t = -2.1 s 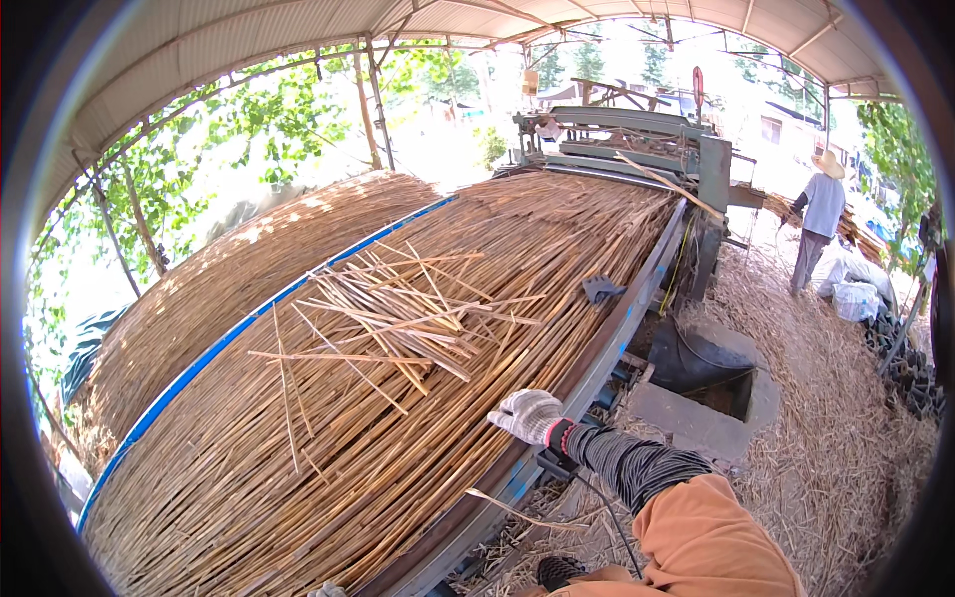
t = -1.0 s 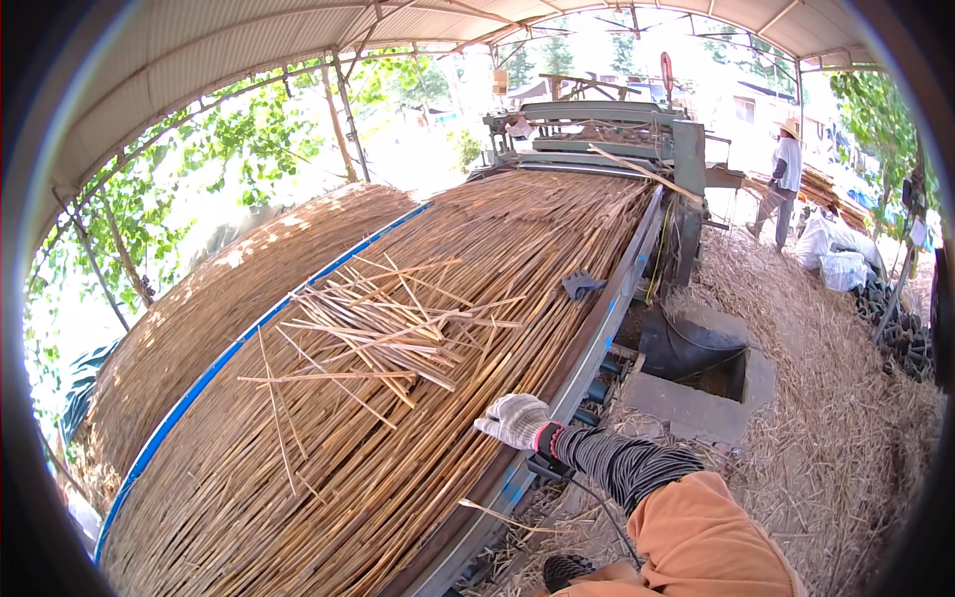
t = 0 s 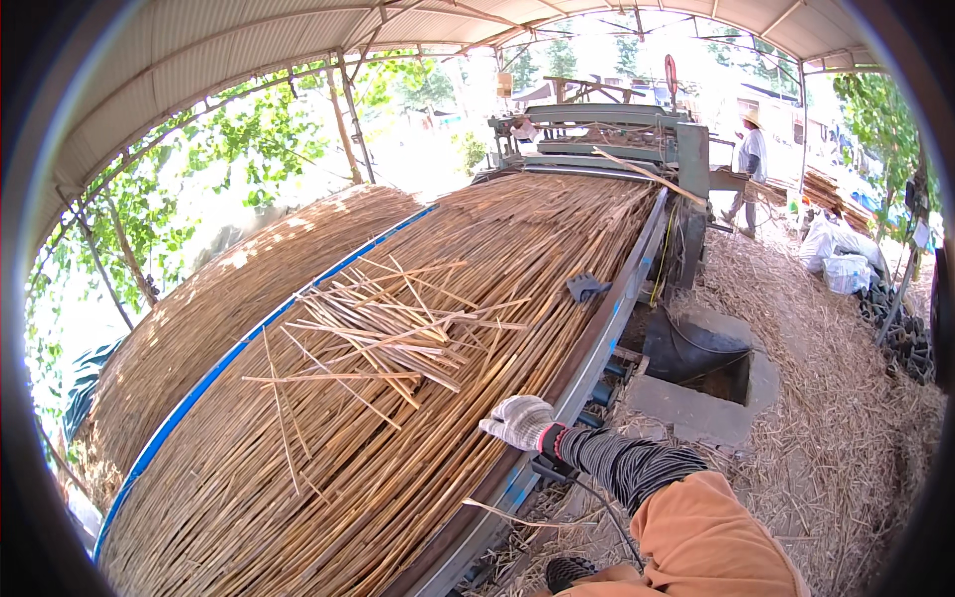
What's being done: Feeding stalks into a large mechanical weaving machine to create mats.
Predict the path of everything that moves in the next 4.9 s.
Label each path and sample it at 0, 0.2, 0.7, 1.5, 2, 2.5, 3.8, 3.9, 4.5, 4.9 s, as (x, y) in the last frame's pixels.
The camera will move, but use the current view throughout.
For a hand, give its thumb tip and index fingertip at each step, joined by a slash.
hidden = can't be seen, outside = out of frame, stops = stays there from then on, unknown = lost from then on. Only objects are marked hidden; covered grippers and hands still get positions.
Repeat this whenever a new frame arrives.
left hand: outside outside outside outside outside outside (355, 595)/outside (360, 587)/outside (359, 591)/(358, 596) (355, 592)/outside
right hand: (481, 422)/(500, 420) (482, 423)/(500, 420) (483, 420)/(501, 420) (485, 419)/(501, 417) (478, 420)/(494, 425) (477, 422)/(495, 428) (498, 412)/(509, 407) (510, 402)/(518, 397) (494, 424)/(507, 417) (492, 432)/(500, 425)

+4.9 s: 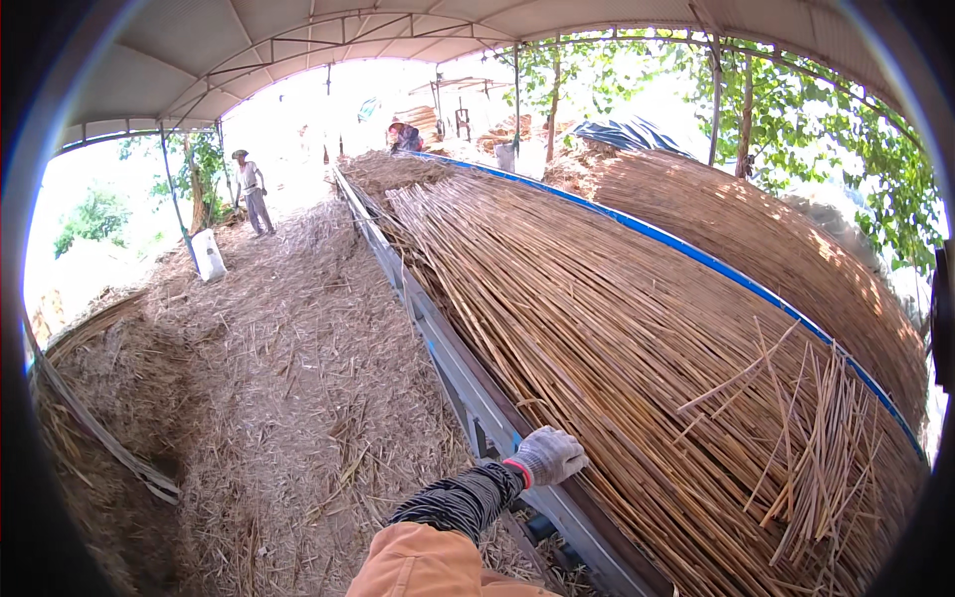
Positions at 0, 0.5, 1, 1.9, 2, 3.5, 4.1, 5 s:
left hand: (584, 461)/(575, 456) (585, 456)/(573, 453) (586, 455)/(575, 453) (326, 580)/(319, 580) (315, 591)/(310, 591) (346, 461)/(343, 465) (323, 441)/(321, 447) (321, 303)/(323, 293)
right hand: outside outside outside (587, 500)/(617, 482) (593, 500)/(621, 484) (425, 344)/(438, 314) (442, 344)/(458, 318) (410, 270)/(423, 260)

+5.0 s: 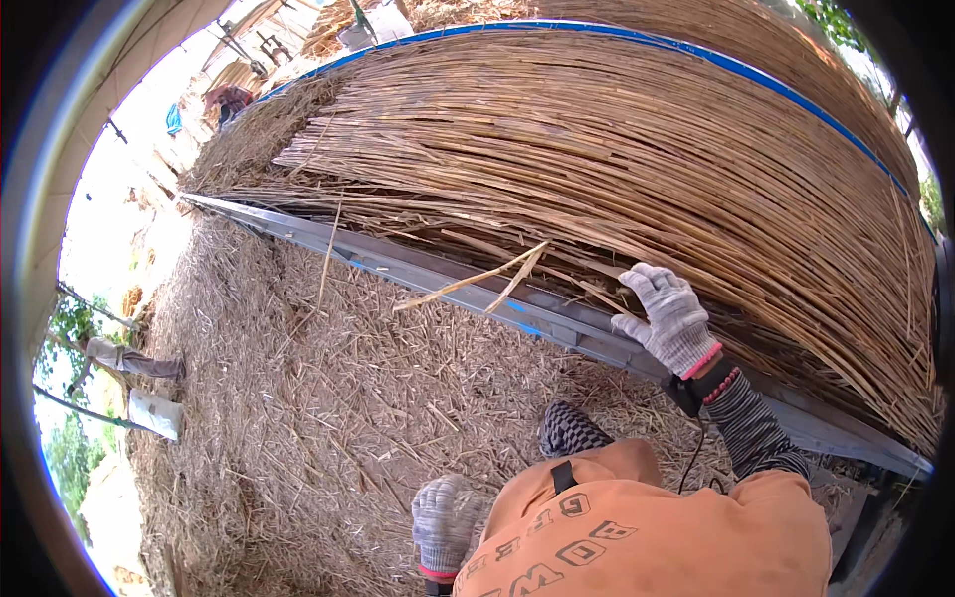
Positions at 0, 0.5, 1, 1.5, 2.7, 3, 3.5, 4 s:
bent pale reed stalk: (507, 272) (507, 272) (514, 272) (534, 288) (504, 269) (490, 263) (464, 252) (464, 252)
long thin reed stalk: (328, 254) (328, 254) (328, 254) (328, 254) (466, 230) hidden hidden hidden
left hand: (480, 502)/(457, 481) (532, 324)/(520, 265) (476, 264)/(475, 266) (310, 267)/(293, 229) (434, 241)/(430, 232) (427, 239)/(438, 224) (322, 207)/(326, 192) (313, 176)/(306, 161)
right hand: (625, 318)/(635, 277) (615, 319)/(621, 300) (543, 283)/(538, 262) (561, 278)/(560, 273) (522, 292)/(523, 261) (447, 258)/(452, 206) (460, 259)/(466, 229) (481, 275)/(487, 244)

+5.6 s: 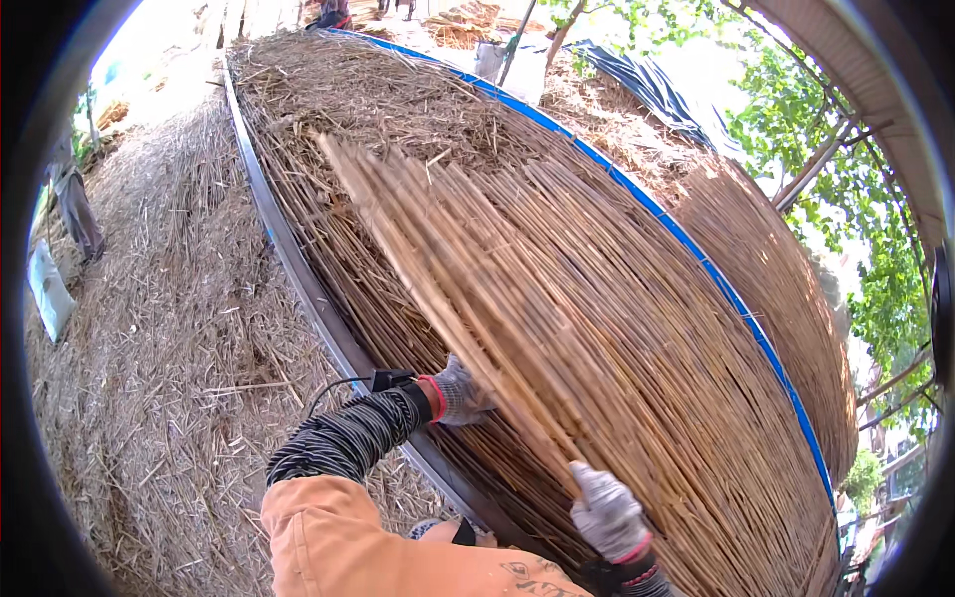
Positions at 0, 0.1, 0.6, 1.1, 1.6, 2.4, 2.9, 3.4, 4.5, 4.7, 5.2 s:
bundle of long reeds: (485, 351) (487, 364) (489, 416) (616, 526) stops
left hand: (487, 418)/(502, 399) (492, 411)/(506, 393) (461, 382)/(454, 366) (461, 484)/(463, 420) (426, 432)/(465, 406) (532, 564)/(577, 529) (552, 552)/(578, 517) (569, 533)/(576, 502) (559, 530)/(562, 506) (573, 534)/(573, 513) (571, 548)/(571, 528)
right hand: (594, 492)/(592, 461) (573, 496)/(570, 468) (552, 511)/(546, 489) (599, 569)/(620, 550) (604, 564)/(631, 548) (635, 576)/(642, 563) outside outside outside outside outside

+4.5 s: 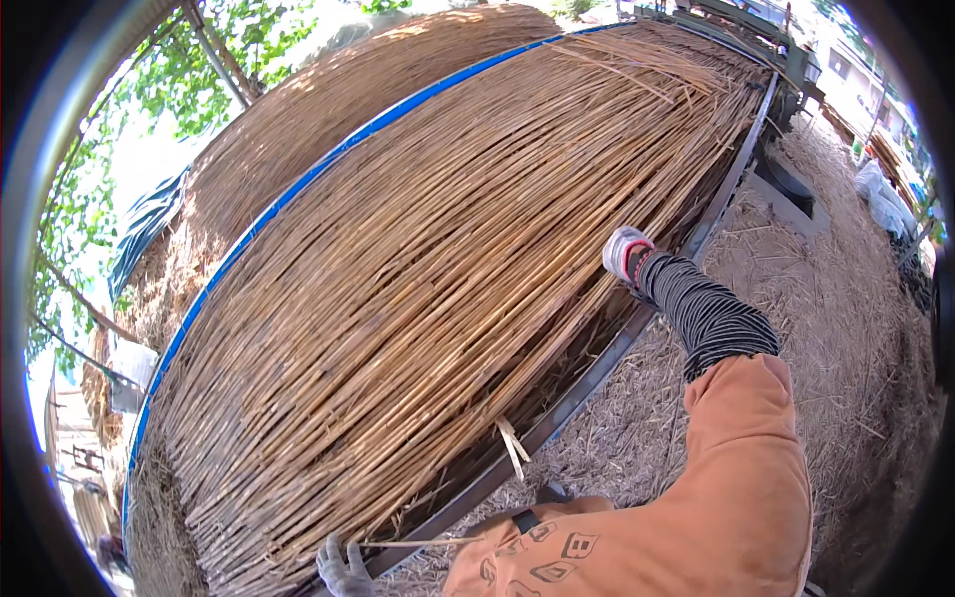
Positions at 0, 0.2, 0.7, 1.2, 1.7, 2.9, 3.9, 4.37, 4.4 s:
left hand: (350, 544)/(331, 536) (354, 534)/(338, 528) (366, 539)/(346, 536) (365, 528)/(342, 527) (370, 525)/(354, 524) (366, 515)/(356, 517) (369, 526)/(352, 525) stops
right hand: (628, 264)/(627, 262) (646, 267)/(647, 265) (582, 287)/(568, 264) (492, 351)/(475, 331) (494, 346)/(485, 333) (487, 320)/(486, 315) (489, 338)/(488, 334) stops

